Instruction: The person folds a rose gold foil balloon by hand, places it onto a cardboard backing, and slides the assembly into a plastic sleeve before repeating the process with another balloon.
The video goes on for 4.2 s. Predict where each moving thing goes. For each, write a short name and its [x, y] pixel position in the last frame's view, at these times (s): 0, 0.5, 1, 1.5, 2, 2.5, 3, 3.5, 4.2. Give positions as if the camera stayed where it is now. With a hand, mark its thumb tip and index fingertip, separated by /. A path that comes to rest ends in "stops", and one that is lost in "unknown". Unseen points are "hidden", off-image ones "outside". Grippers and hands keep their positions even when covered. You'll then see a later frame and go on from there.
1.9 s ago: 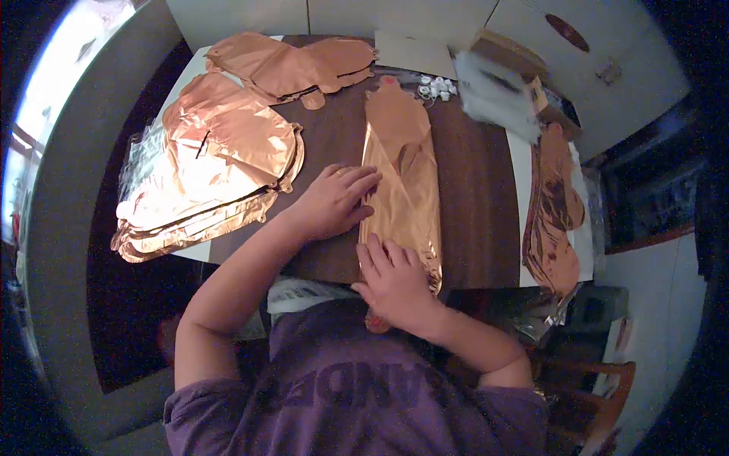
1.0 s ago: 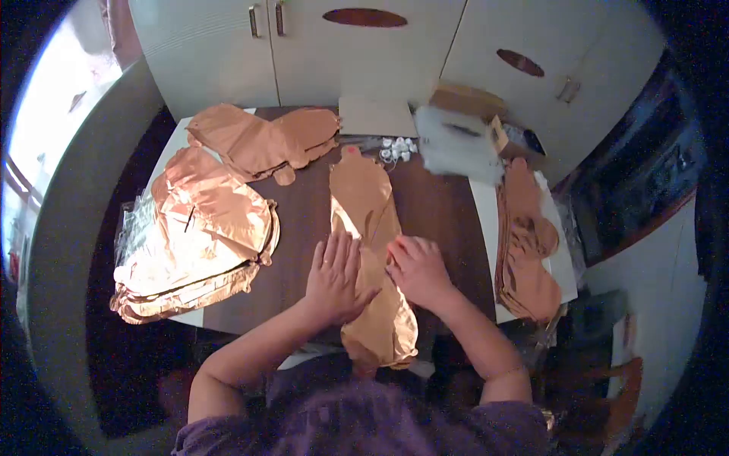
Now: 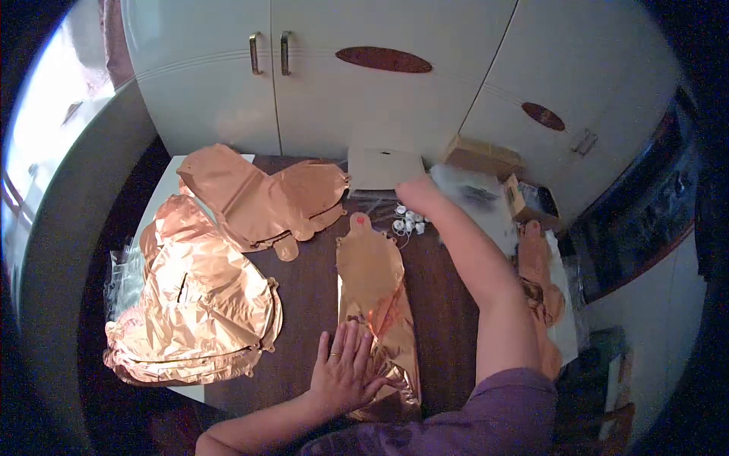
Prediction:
thin clear plastic straw: hidden hidden [326, 207] [325, 204] [363, 222] hidden hidden hidden hidden
left hand: [386, 380]/[365, 334] [385, 378]/[365, 334] [384, 379]/[364, 335] [382, 379]/[365, 335] [381, 386]/[363, 343] [377, 390]/[360, 348] [378, 393]/[359, 351] stops
right hand: [405, 196]/[405, 195] [401, 189]/[402, 188] [364, 197]/[358, 189] [337, 210]/[344, 202] [348, 195]/[349, 193] [378, 202]/[376, 195] [366, 225]/[365, 216] [377, 200]/[386, 192] [367, 217]/[370, 200]

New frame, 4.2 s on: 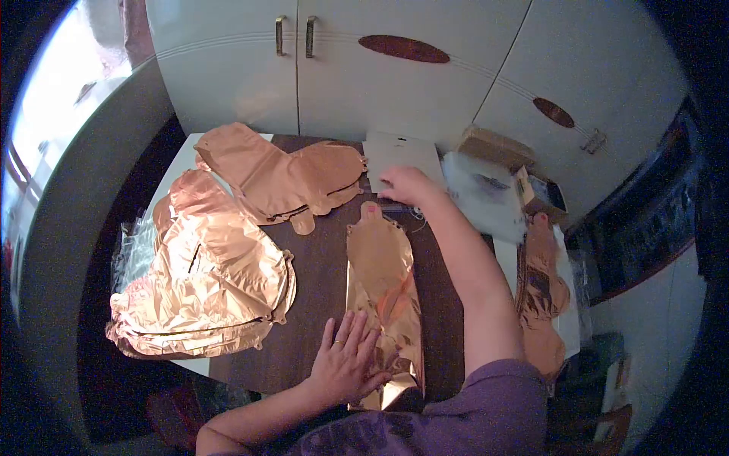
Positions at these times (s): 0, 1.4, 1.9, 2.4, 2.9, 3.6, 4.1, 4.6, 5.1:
long folded rose gold foil balloon: [385, 306] [385, 306] [385, 306] [385, 306] [385, 306] [375, 349] [382, 357] [379, 306] [379, 292]
cardboard backing printed FALL: [402, 161] [418, 186] [437, 173] [440, 268] [373, 328] [385, 337] [388, 347] [381, 344] [383, 339]
left hand: [387, 374]/[373, 330] [384, 377]/[371, 332] [381, 374]/[368, 334] [354, 363]/[358, 335] [344, 371]/[354, 348] [352, 373]/[375, 352] [346, 407]/[369, 379] [356, 384]/[352, 344] [381, 412]/[400, 378]
right hand: [382, 197]/[386, 182] [476, 194]/[472, 200] [478, 180]/[474, 182] [496, 295]/[491, 289] [431, 412]/[450, 373] [420, 404]/[417, 394] [421, 403]/[418, 396] [414, 377]/[434, 351] [411, 370]/[420, 341]

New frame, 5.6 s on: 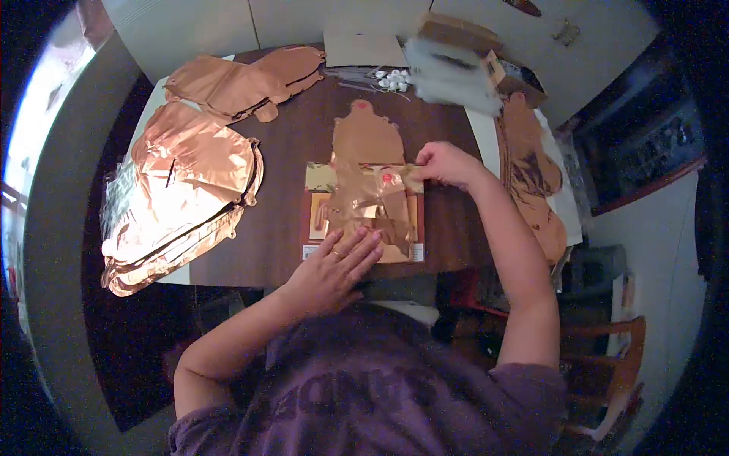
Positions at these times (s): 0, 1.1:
long folded rose gold foil balloon: [369, 186] [371, 168]
cardboard backing printed FALL: [364, 212] [374, 233]
left hand: [356, 294]/[378, 244] [357, 256]/[371, 219]
right hand: [413, 179]/[415, 167] [420, 193]/[429, 170]

